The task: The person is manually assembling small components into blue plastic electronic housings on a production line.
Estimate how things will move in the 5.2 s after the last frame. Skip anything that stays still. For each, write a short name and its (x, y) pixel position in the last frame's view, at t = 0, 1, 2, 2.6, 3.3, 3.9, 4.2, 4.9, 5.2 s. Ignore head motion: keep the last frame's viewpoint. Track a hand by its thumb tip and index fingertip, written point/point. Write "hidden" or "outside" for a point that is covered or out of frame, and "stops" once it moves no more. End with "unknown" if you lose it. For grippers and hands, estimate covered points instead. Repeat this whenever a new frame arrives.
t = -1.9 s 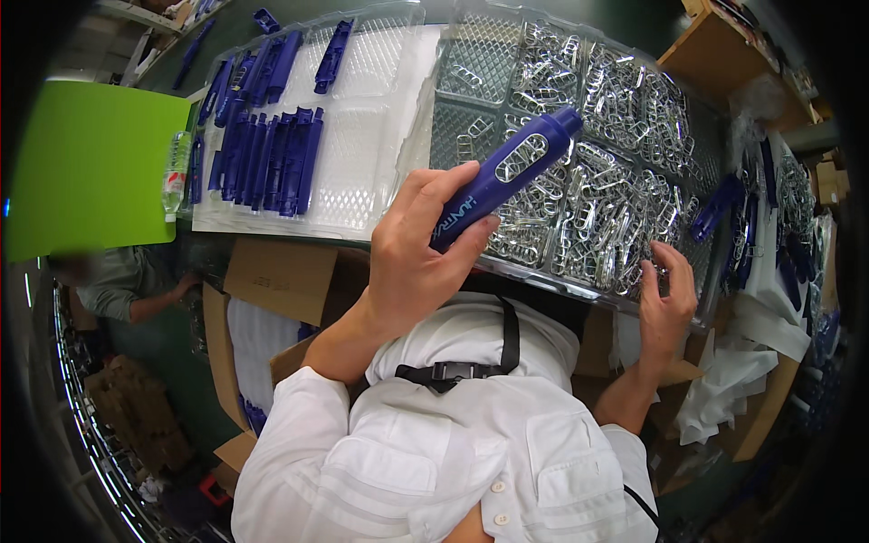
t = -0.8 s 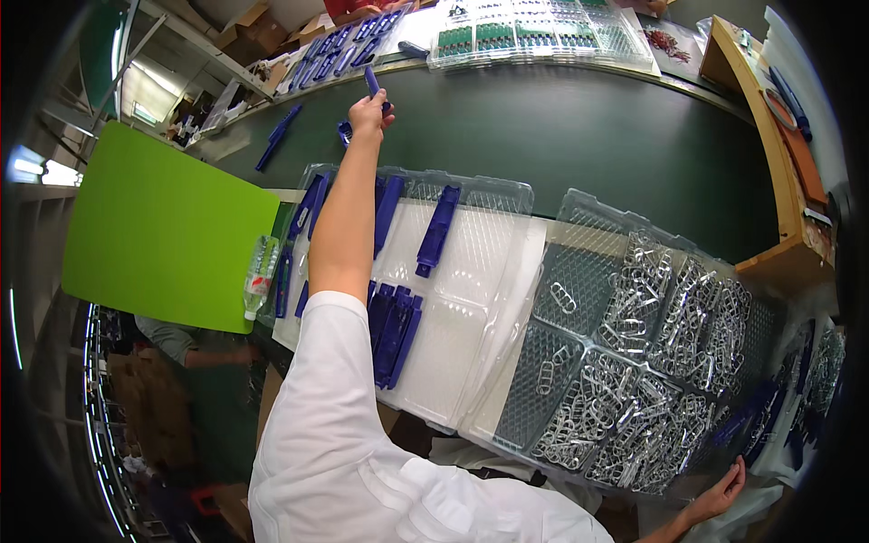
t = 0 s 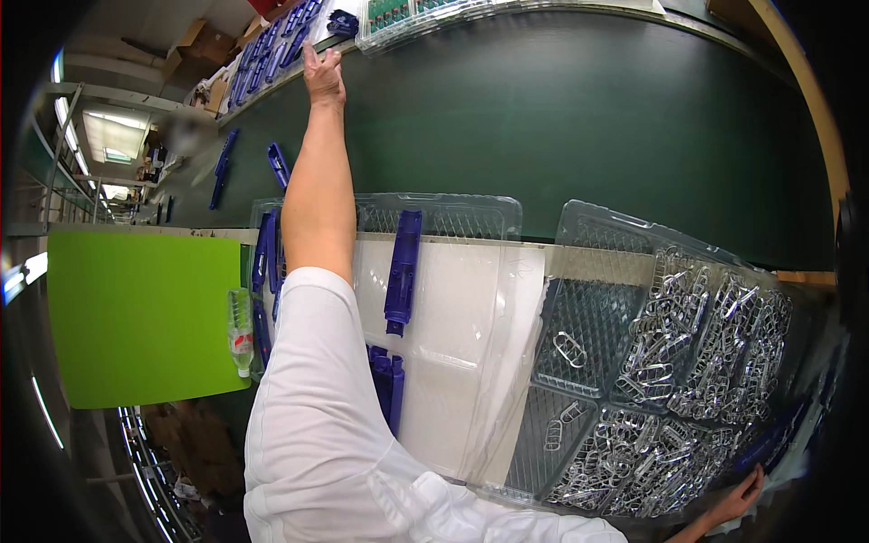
blue plastic housing: hidden hidden (315, 514) (615, 542) (581, 541) outside (584, 539) outside (589, 532)
oval chrome insert: hidden hidden hidden outside outside outside outside outside (586, 533)
left hand: (343, 51)/(310, 38) (369, 496)/(352, 488) (307, 517)/(306, 505) (618, 540)/(649, 520) outside/(605, 518) outside/(591, 534) outside/(591, 529) (560, 541)/(588, 524) (576, 541)/(591, 530)
right hand: (757, 475)/(761, 466) (739, 435)/(749, 417) (718, 471)/(715, 458) outside outside outside outside outside (597, 527)/(604, 515)

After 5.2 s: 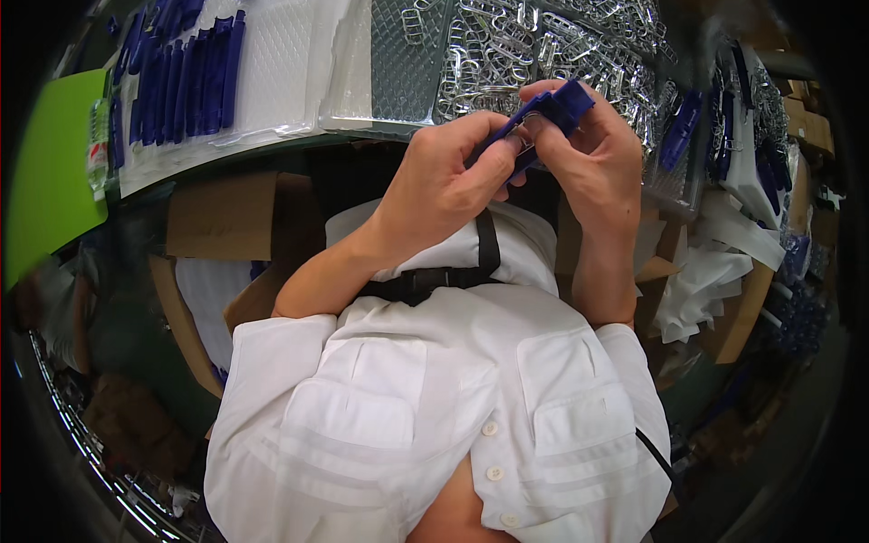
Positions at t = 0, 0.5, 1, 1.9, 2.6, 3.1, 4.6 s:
blue plastic housing: (527, 133) (556, 130) (530, 95) outside hidden hidden hidden
oval chrome insert: (523, 137) (529, 116) (537, 90) outside hidden hidden hidden
left hand: (514, 144)/(527, 137) (538, 179)/(550, 134) (496, 146)/(499, 61) outside unknown
right hand: (533, 114)/(531, 89) (585, 108)/(589, 81) (638, 139)/(650, 103) (681, 148)/(686, 129) (676, 147)/(678, 128) (675, 146)/(677, 129) (677, 173)/(679, 155)

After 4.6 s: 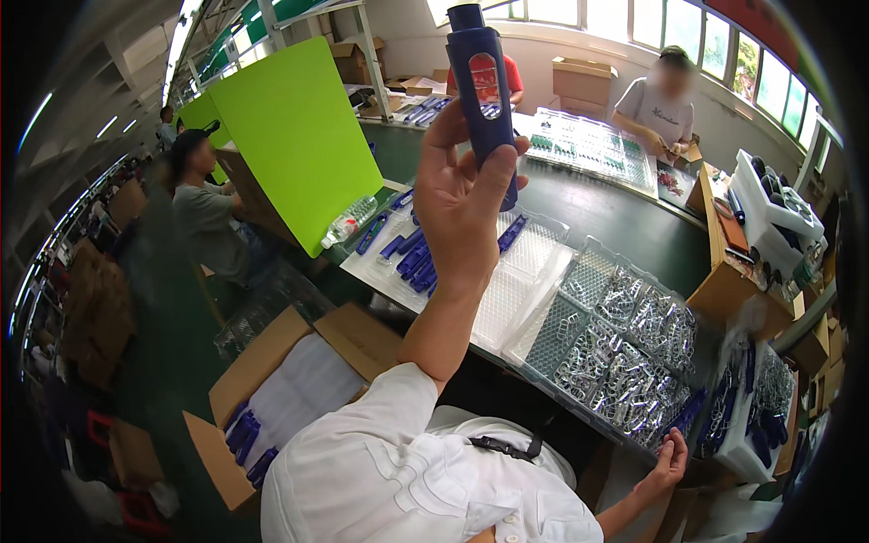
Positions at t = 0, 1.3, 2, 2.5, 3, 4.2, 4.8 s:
blue plastic housing: (483, 103) (491, 144) (499, 136) hidden hidden hidden hidden
oval chrome insert: (485, 86) (492, 142) hidden hidden hidden hidden hidden
blue plastic housing with chrome insert: (686, 414) (686, 414) (686, 414) (686, 414) (684, 412) (747, 381) (750, 368)
left hand: (518, 147)/(463, 102) (488, 146)/(489, 150) (498, 140)/(497, 139) (498, 147)/(497, 141) (452, 134)/(458, 127) (271, 408)/(268, 402) (300, 405)/(296, 398)
right hand: (672, 443)/(676, 432) (695, 382)/(694, 373) (683, 377)/(681, 369) (686, 379)/(688, 368) (681, 431)/(694, 422) (746, 408)/(753, 401) (766, 438)/(773, 430)

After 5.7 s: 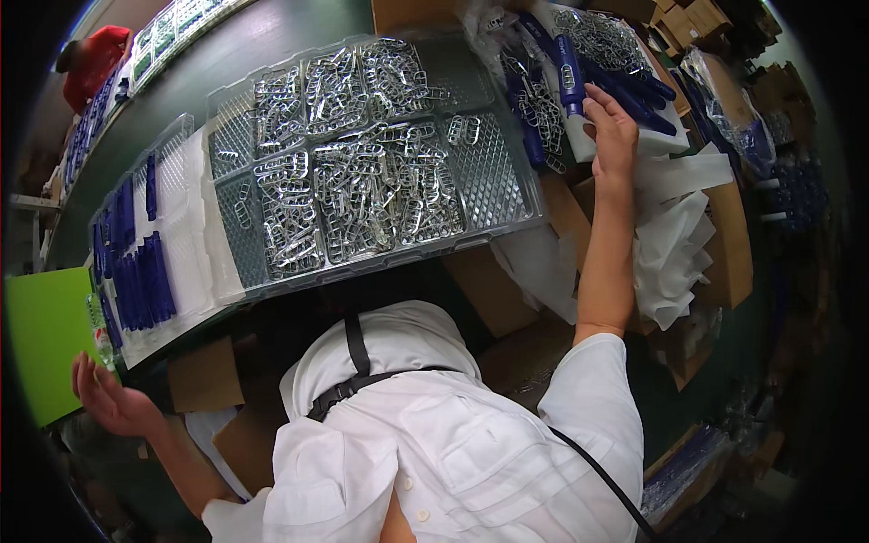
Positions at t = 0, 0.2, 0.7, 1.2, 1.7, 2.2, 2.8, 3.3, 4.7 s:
blue plastic housing with chrome insert: (539, 35) (539, 35) (539, 35) (539, 35) (539, 35) (539, 35) (539, 35) (538, 33) (407, 130)
blue plastic housing with chrome insert: (569, 75) (524, 92) (470, 124) (344, 160) (366, 183) (400, 142) (356, 153) (288, 193) (381, 180)
blue plastic housing with chrome insert: (524, 119) (524, 119) (524, 119) (524, 119) (541, 67) (578, 48) (382, 107) (292, 166) (431, 141)
left hand: (100, 368)/(88, 358) (296, 192)/(308, 145) (464, 131)/(474, 107) (330, 153)/(340, 133) (354, 174)/(369, 157) (387, 127)/(410, 120) (345, 115)/(368, 109) (267, 179)/(298, 164) (412, 152)/(408, 130)
right hand: (587, 98)/(585, 85) (559, 132)/(555, 105) (520, 185)/(515, 151) (544, 170)/(534, 143) (557, 121)/(556, 102) (561, 117)/(564, 100) (540, 119)/(545, 104) (556, 55)/(561, 49) (439, 199)/(435, 190)

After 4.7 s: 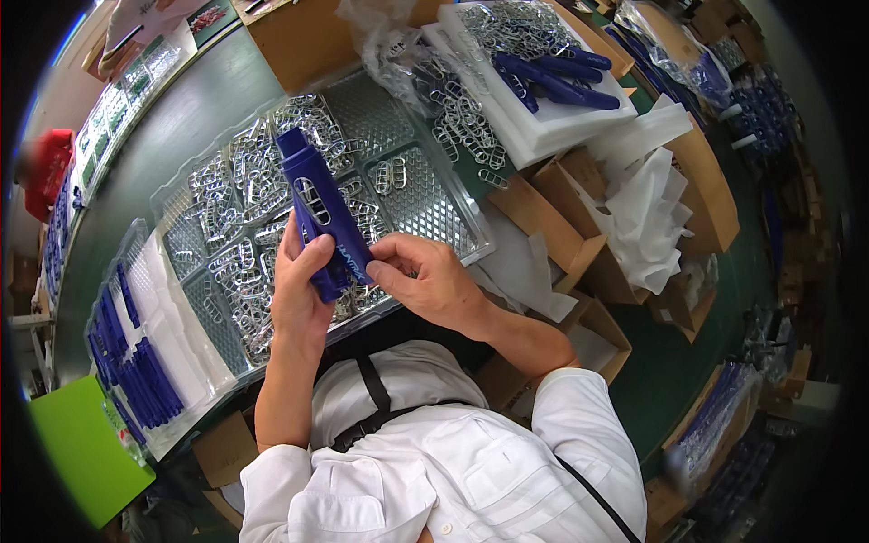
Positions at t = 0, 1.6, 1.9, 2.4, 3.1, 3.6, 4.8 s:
blue plastic housing with chrome insert: (324, 204) (165, 298) (79, 336) (60, 258) (83, 216) hidden hidden
blue plastic housing with chrome insert: (316, 258) (179, 339) (96, 370) (54, 275) (67, 221) hidden hidden
blue plastic housing with chrome insert: (326, 244) (179, 323) (97, 355) (58, 268) (74, 217) hidden hidden
left hand: (330, 233)/(326, 203) (168, 326)/(159, 299) (84, 351)/(79, 344) (59, 258)/(57, 266) (78, 205)/(71, 219) (68, 210)/(64, 207) outside
right hand: (372, 267)/(368, 256) (576, 99)/(576, 90) (517, 116)/(525, 89) (253, 235)/(225, 232) (173, 227)/(160, 219) (209, 218)/(199, 211) (290, 257)/(280, 239)

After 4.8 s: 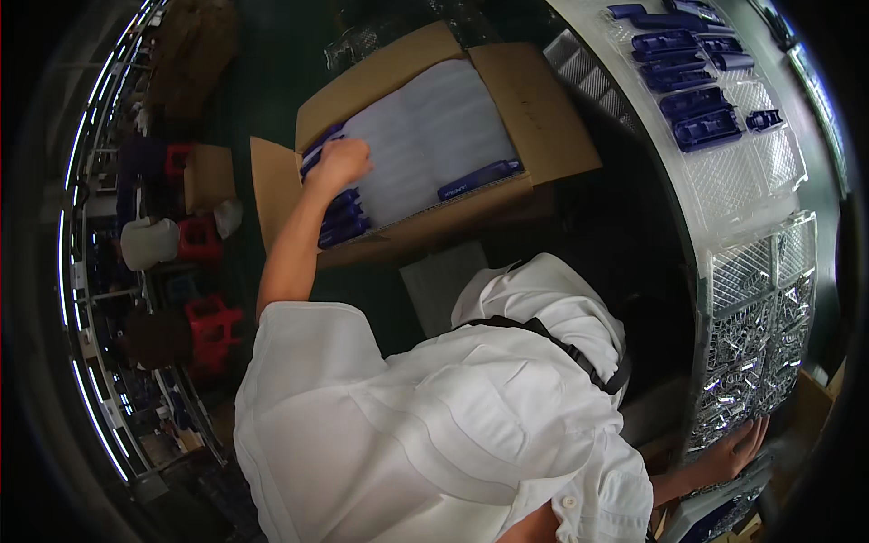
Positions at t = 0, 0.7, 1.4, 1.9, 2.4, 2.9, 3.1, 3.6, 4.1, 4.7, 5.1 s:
blue plastic housing: hidden hidden (322, 176) (694, 56) (764, 381) (723, 375) (721, 365) (725, 373) stops
oval chrome insert: hidden hidden hidden (774, 358) (741, 458) (737, 437) (740, 400) (734, 374) (729, 371) (729, 374) (736, 373)
left hand: (374, 155)/(369, 151) (338, 232)/(336, 210) (316, 151)/(320, 151) (723, 47)/(729, 53) (781, 374)/(772, 404) (751, 354)/(737, 381) (744, 343)/(731, 367) (717, 366)/(728, 379) (713, 366)/(725, 375) (724, 369)/(715, 373) (739, 363)/(725, 382)
right hand: (753, 422)/(762, 414) (766, 412)/(775, 404) (769, 354)/(771, 340) (774, 363)/(778, 356) (743, 460)/(754, 454) (743, 444)/(750, 441) (747, 407)/(755, 407) (743, 384)/(750, 385) (738, 382)/(745, 385) (739, 371)/(745, 364) (748, 371)/(754, 363)

